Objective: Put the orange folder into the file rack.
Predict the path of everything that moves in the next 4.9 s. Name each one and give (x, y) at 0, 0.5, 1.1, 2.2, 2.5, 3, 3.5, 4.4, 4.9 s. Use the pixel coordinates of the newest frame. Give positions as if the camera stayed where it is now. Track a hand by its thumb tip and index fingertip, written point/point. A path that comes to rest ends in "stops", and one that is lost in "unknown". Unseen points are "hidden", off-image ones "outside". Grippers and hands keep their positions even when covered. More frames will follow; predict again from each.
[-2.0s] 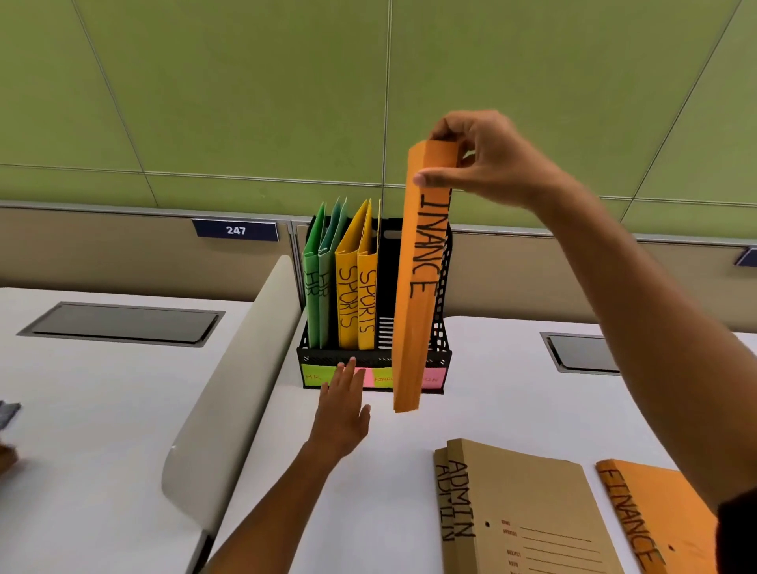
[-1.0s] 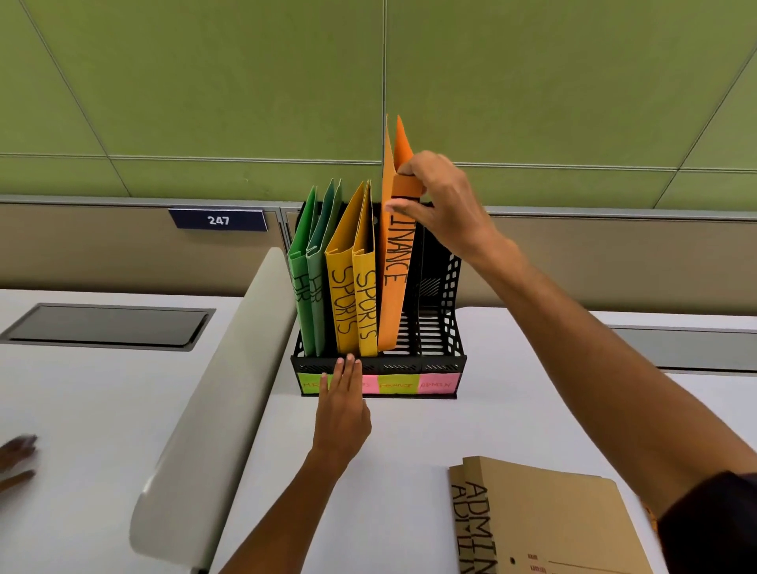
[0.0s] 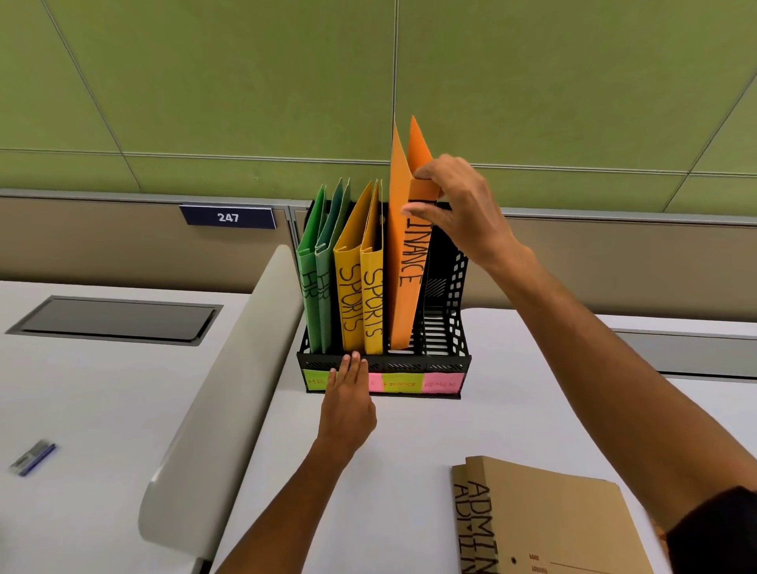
orange FINANCE folder: (409, 251) (439, 229) (462, 232) (435, 235) (417, 235) (397, 275) (396, 296) (400, 291) (400, 291)
left hand: (364, 390)/(360, 352) (370, 392)/(361, 351) (372, 391)/(362, 352) (379, 382)/(378, 327) (378, 381)/(377, 326) (381, 385)/(376, 330) (381, 392)/(374, 341) (427, 537)/(398, 463) outside
right hand: (401, 206)/(420, 183) (461, 179)/(486, 151) (503, 178)/(530, 138) (441, 155)/(464, 118) (408, 169)/(426, 139) (383, 229)/(396, 205) (381, 286)/(393, 244) (454, 513)/(471, 443) outside

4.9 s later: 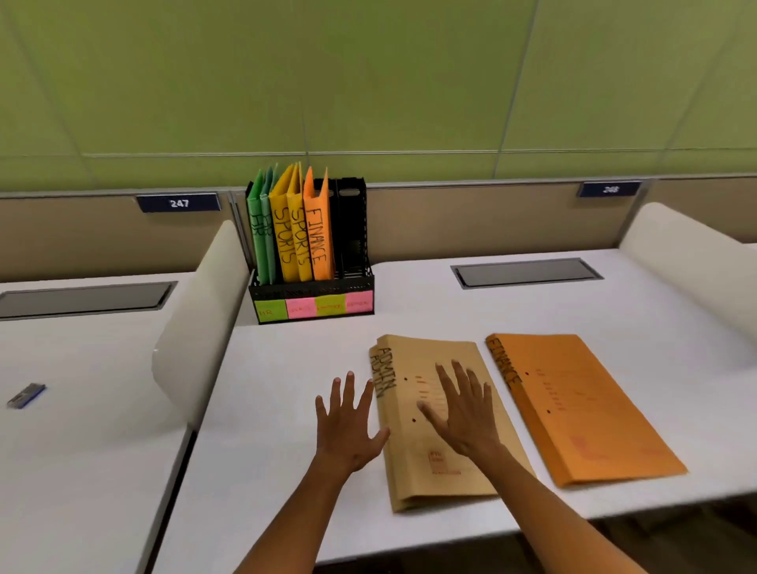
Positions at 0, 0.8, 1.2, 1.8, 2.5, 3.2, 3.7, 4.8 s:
orange FINANCE folder: (580, 405) (580, 405) (580, 405) (527, 412) (529, 389) (438, 301) (378, 274) (342, 205)
left hand: (390, 424)/(367, 378) (537, 438)/(502, 391) (573, 425)/(534, 396) (567, 408)/(521, 404) (567, 382)/(555, 384) (472, 336)/(459, 336) (382, 343)/(370, 339) (330, 292)/(316, 278)
right hand: (422, 403)/(442, 363) (572, 427)/(594, 396) (618, 420)/(639, 400) (635, 405)/(644, 393) (625, 380)/(625, 370) (477, 244)/(482, 214) (358, 209)/(368, 190) (331, 115)/(331, 94)

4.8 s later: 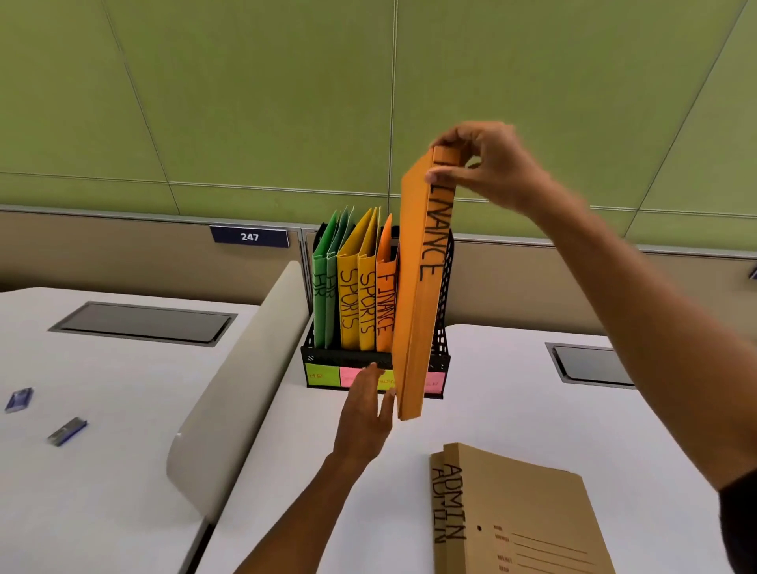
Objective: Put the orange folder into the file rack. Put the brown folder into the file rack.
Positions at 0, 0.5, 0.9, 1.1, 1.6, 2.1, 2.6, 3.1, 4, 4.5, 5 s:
orange FINANCE folder: (423, 278) (422, 231) (414, 279) (412, 297) stops
brown ADMIN folder: (523, 516) (523, 516) (523, 516) (523, 516) (523, 516) (523, 516) (523, 516) (523, 516) (493, 546) (528, 510) (570, 409)
left hand: (393, 389)/(377, 364) (392, 389)/(392, 356) (390, 393)/(391, 355) (393, 396)/(392, 359) (406, 400)/(387, 362) (429, 466)/(404, 414) outside/(448, 542) outside outside outside outside
right hand: (430, 176)/(435, 146) (420, 180)/(430, 152) (408, 247)/(418, 229) (408, 273)/(416, 257) (407, 298)/(418, 257) (431, 405)/(452, 360) outside/(531, 524) outside outside outside/(664, 558) outside

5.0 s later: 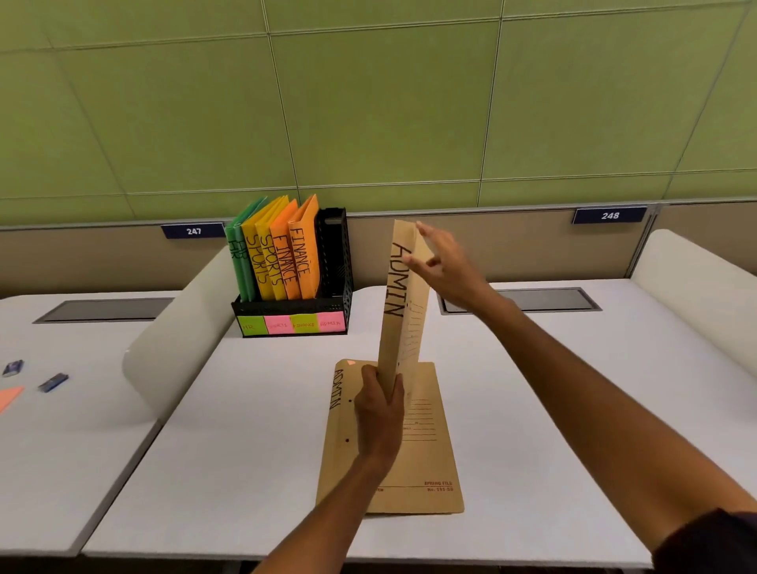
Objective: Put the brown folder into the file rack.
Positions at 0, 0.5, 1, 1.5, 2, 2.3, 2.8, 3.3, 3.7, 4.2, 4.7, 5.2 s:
brown ADMIN folder: (405, 310) (383, 304) (350, 289) (332, 253) (324, 211) (319, 214) (321, 238) (318, 255) stops
left hand: (400, 372)/(387, 377) (386, 370)/(364, 361) (332, 327)/(316, 306) (304, 329)/(295, 309) (301, 320)/(296, 294) (303, 324)/(298, 297) (306, 330)/(301, 301) (313, 324)/(301, 300) (313, 331)/(298, 305) (325, 360)/(309, 332) (345, 419)/(316, 390) (358, 460)/(334, 441)
right hand: (405, 256)/(417, 224) (346, 238)/(354, 215) (307, 212)/(312, 191) (296, 177)/(302, 158) (294, 142)/(300, 122) (291, 162)/(300, 144) (297, 205)/(307, 195) (302, 235)/(306, 222) (306, 258)/(313, 229) (327, 327)/(343, 301) (386, 411)/(410, 384) (419, 470)/(442, 445)

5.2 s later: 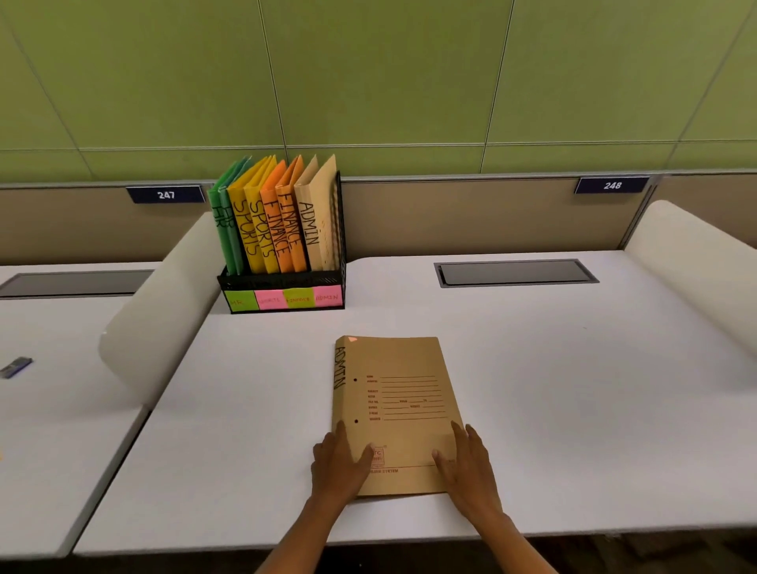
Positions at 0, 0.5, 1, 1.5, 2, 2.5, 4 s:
brown ADMIN folder: (395, 414) (394, 420) (400, 395) (365, 304) (340, 286) (350, 279) (349, 217)
left hand: (372, 443)/(344, 423) (368, 439)/(353, 445) (360, 403)/(363, 410) (357, 343)/(351, 342) (357, 342)/(341, 339) (307, 318)/(312, 324) (306, 296)/(297, 276)
right hand: (435, 450)/(455, 423) (440, 443)/(459, 421) (431, 406)/(449, 386) (371, 261)/(390, 230) (308, 204)/(327, 202) (317, 172)/(334, 171) (305, 182)/(319, 175)

